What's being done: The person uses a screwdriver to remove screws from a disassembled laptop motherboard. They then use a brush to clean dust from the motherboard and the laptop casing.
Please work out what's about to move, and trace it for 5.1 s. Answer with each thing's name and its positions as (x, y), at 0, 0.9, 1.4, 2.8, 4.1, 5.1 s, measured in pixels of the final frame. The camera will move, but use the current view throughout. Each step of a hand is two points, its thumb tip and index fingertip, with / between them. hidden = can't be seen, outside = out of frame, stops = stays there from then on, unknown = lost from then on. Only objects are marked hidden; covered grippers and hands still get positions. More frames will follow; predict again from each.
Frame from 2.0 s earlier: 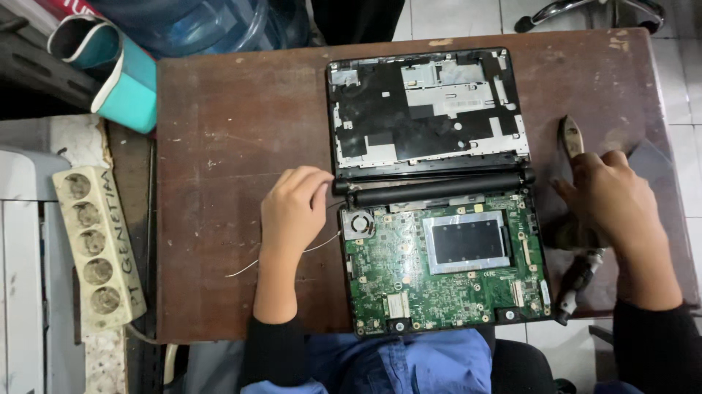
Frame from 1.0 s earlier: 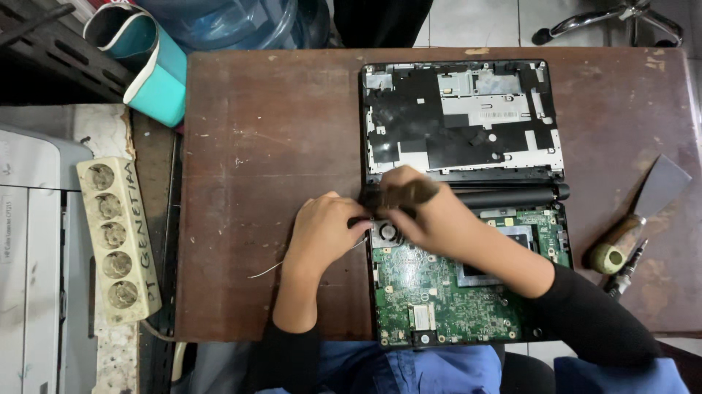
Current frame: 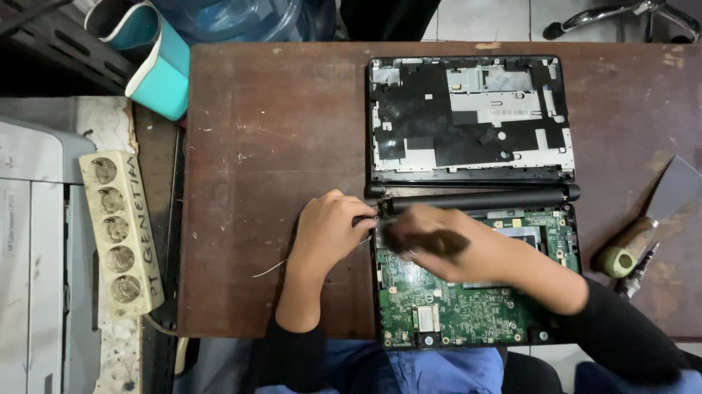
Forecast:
wooden-handled paintbrush: (421, 239) (439, 253) (407, 247) (432, 235) (592, 220) (621, 258)
right hand: (401, 254)/(399, 249) (429, 246)/(406, 243) (433, 241)/(402, 233) (428, 235)/(414, 229) (569, 225)/(554, 225) (596, 241)/(575, 240)

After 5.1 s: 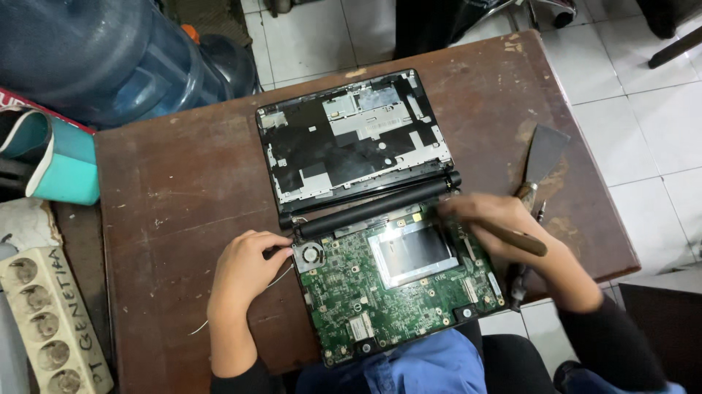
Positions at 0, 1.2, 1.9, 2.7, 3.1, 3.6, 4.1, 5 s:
wooden-handled paintbrush: (488, 227) (490, 321) (453, 242) (424, 236) (454, 228) (449, 232) (509, 174) (505, 187)
left hand: (287, 250)/(292, 244) (289, 249)/(292, 244) (288, 253)/(292, 243) (287, 252)/(292, 245) (288, 253)/(292, 248) (287, 253)/(291, 249) (302, 250)/(294, 224) (457, 326)/(472, 302)
right hand: (467, 217)/(451, 221) (479, 303)/(475, 299) (430, 240)/(429, 232) (391, 249)/(404, 244) (433, 233)/(427, 229) (429, 230)/(422, 228) (510, 196)/(522, 188) (347, 112)/(349, 82)

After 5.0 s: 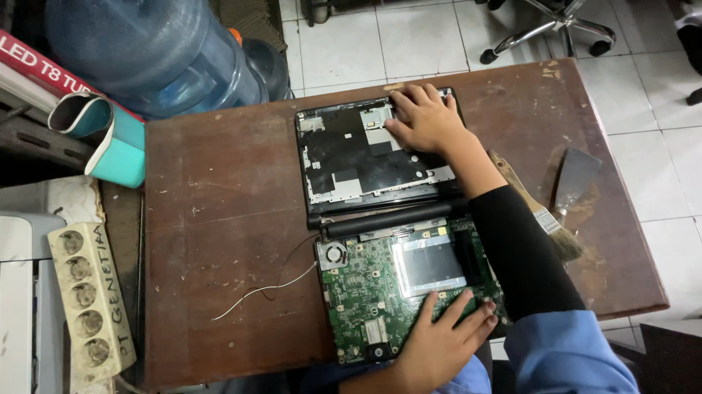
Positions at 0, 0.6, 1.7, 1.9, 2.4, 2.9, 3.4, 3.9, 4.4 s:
wooden-handled paintbrush: (535, 208) (535, 208) (535, 208) (535, 208) (527, 201) (514, 314) (488, 359) (486, 356) (475, 280)
disassembled laptop with exposed green motherboard: (395, 217) (371, 248) (339, 280) stops
left hand: (476, 341)/(494, 319) outside/(375, 387) (186, 330)/(221, 310) (264, 334)/(274, 318) (384, 364)/(370, 317) (381, 362)/(382, 331) stops
right hand: (387, 122)/(391, 94) (435, 155)/(445, 151) (469, 296)/(484, 291) (469, 297)/(472, 272) (516, 210)/(531, 199) (496, 330)/(487, 324) (475, 374)/(469, 371) (475, 374)/(463, 360) (460, 304)/(443, 300)

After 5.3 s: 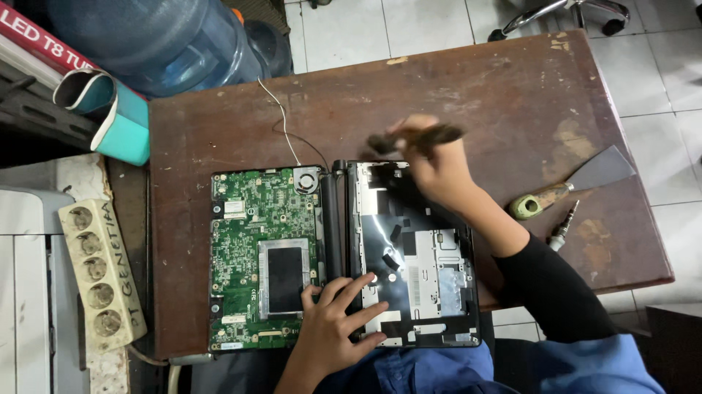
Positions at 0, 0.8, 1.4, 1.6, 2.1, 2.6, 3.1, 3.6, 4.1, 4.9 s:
wooden-handled paintbrush: (411, 139) (368, 189) (357, 196) (369, 142) (374, 151) (376, 165) (378, 143) (375, 141) (372, 144) (384, 149)
right hand: (404, 143)/(399, 131) (355, 213)/(364, 202) (344, 219)/(347, 213) (352, 155)/(361, 148) (353, 159)/(365, 157) (352, 185)/(370, 175) (362, 152)/(368, 153) (357, 149)/(365, 143) (356, 149)/(364, 150) (364, 156)/(371, 151)

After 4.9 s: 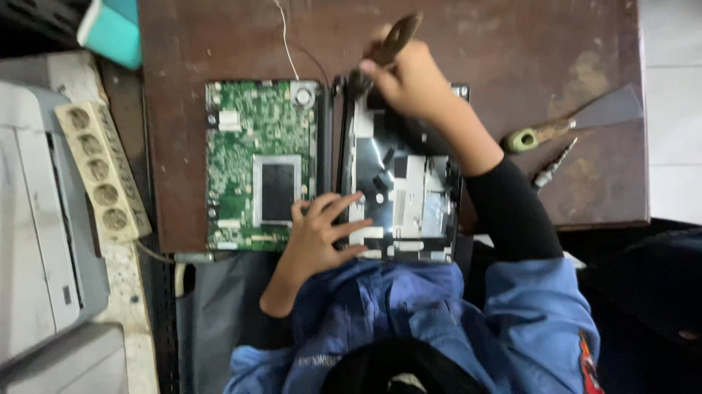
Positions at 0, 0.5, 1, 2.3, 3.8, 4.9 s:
wooden-handled paintbrush: (383, 57) (445, 32) (513, 31) (536, 104) (527, 202) (546, 266)
left hand: (369, 246)/(371, 223) (370, 248)/(373, 224) (367, 247)/(370, 223) (370, 246)/(370, 222) (371, 246)/(368, 222) (400, 262)/(407, 258)
right hand: (361, 63)/(370, 60) (429, 47)/(425, 32) (501, 44)/(501, 36) (506, 109)/(519, 105) (487, 210)/(498, 204) (523, 266)/(527, 258)

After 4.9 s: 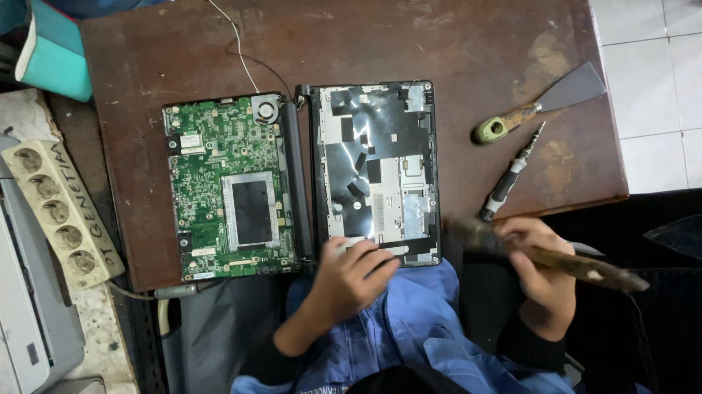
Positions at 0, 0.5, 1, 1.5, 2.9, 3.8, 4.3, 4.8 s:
wooden-handled paintbrush: (537, 252) (544, 258) (497, 253) (472, 269) (535, 239) (570, 238) (503, 181) (356, 241)
left hand: (389, 266)/(396, 261) (420, 250)/(436, 237) (405, 235)/(413, 223) (397, 236)/(407, 222) (436, 268)/(436, 235) (427, 267)/(427, 258) (315, 258)/(318, 258) (327, 267)/(308, 255)
right hand: (514, 254)/(517, 246) (521, 260)/(515, 259) (468, 256)/(472, 260) (452, 280)/(456, 271) (506, 240)/(508, 232) (533, 228)/(534, 240) (475, 175)/(478, 169) (332, 258)/(342, 248)

